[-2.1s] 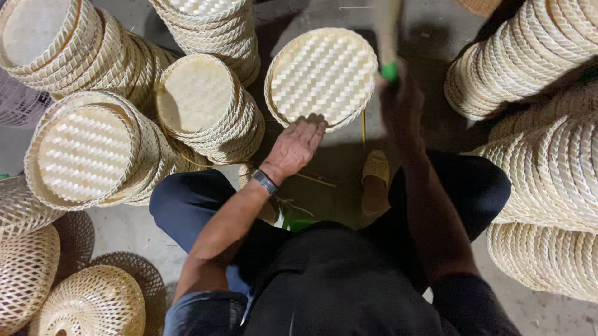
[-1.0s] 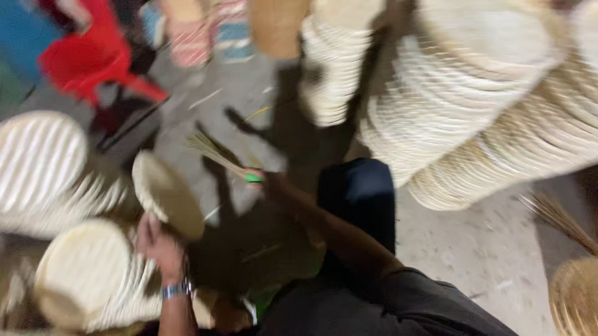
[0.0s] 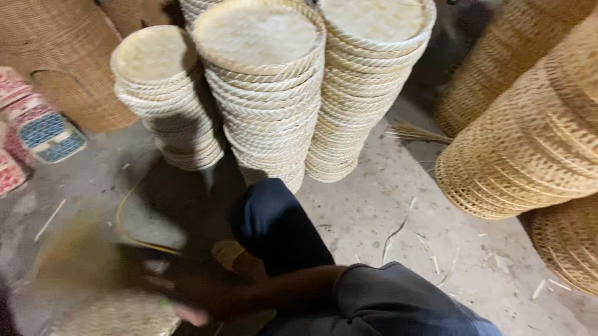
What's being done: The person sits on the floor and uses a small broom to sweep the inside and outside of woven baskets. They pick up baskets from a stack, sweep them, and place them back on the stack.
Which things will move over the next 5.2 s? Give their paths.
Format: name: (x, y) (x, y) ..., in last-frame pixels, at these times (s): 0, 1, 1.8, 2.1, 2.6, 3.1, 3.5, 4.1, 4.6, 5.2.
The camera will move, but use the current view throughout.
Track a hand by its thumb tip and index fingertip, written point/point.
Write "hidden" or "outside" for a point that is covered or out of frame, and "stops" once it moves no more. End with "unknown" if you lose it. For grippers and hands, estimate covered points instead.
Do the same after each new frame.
small straw broom with green handle: (103, 266) (101, 199) (179, 238) (172, 238) (177, 226) (181, 214) (174, 243) (143, 286) (144, 289) (34, 306)
round shallow woven basket: (114, 315) (126, 261) (14, 193) (85, 68) (147, 44) (144, 43) (122, 60) hidden hidden hidden
left hand: (116, 312)/(118, 302) (161, 294)/(135, 293) (39, 246)/(37, 239) (83, 110)/(91, 109) (151, 80)/(138, 66) (132, 71)/(142, 81) (81, 183)/(79, 183) outside outside outside
right hand: (143, 275)/(142, 259) (168, 231)/(173, 220) (199, 220)/(197, 214) (203, 229)/(202, 226) (212, 215)/(205, 216) (210, 219)/(205, 219) (208, 234)/(206, 233) (180, 263)/(158, 264) (177, 267)/(153, 266) (116, 281)/(93, 275)

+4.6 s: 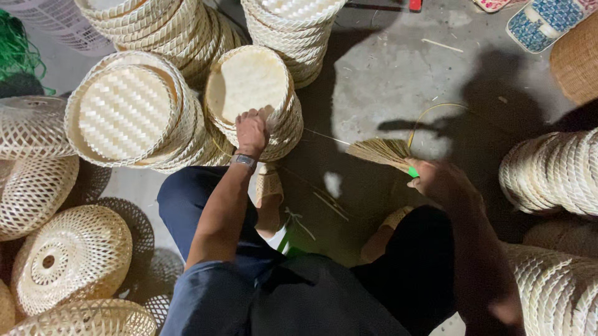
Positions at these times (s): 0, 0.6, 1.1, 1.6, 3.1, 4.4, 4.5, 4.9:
small straw broom with green handle: (386, 155) (409, 86) (392, 99) (390, 112) (330, 129) (359, 143) (327, 154) (474, 121)
round shallow woven basket: (248, 86) (288, 81) (323, 89) (331, 76) (345, 106) (332, 104) (324, 98) (372, 116)
left hand: (274, 121)/(261, 115) (262, 101)/(266, 95) (293, 107)/(300, 100) (278, 102)/(283, 92) (291, 113)/(299, 101) (283, 113)/(288, 103) (279, 116)/(284, 104) (297, 126)/(306, 122)
right hand: (409, 185)/(408, 160) (424, 148)/(430, 126) (379, 167)/(387, 139) (385, 171)/(391, 150) (366, 160)/(364, 168) (380, 167)/(374, 156) (376, 182)/(376, 171) (426, 150)/(435, 152)

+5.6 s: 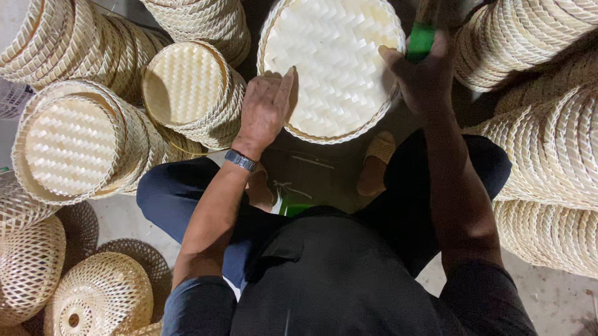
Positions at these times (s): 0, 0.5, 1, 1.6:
small straw broom with green handle: (427, 19) (429, 22) (441, 27) (446, 35)
round shallow woven basket: (331, 65) (335, 68) (350, 67) (350, 81)
left hand: (285, 91)/(289, 69) (264, 83)/(266, 74) (245, 106)/(235, 85) (286, 94)/(290, 85)
right hand: (386, 53)/(409, 50) (393, 57)/(414, 49) (413, 60)/(430, 49) (413, 68)/(433, 61)

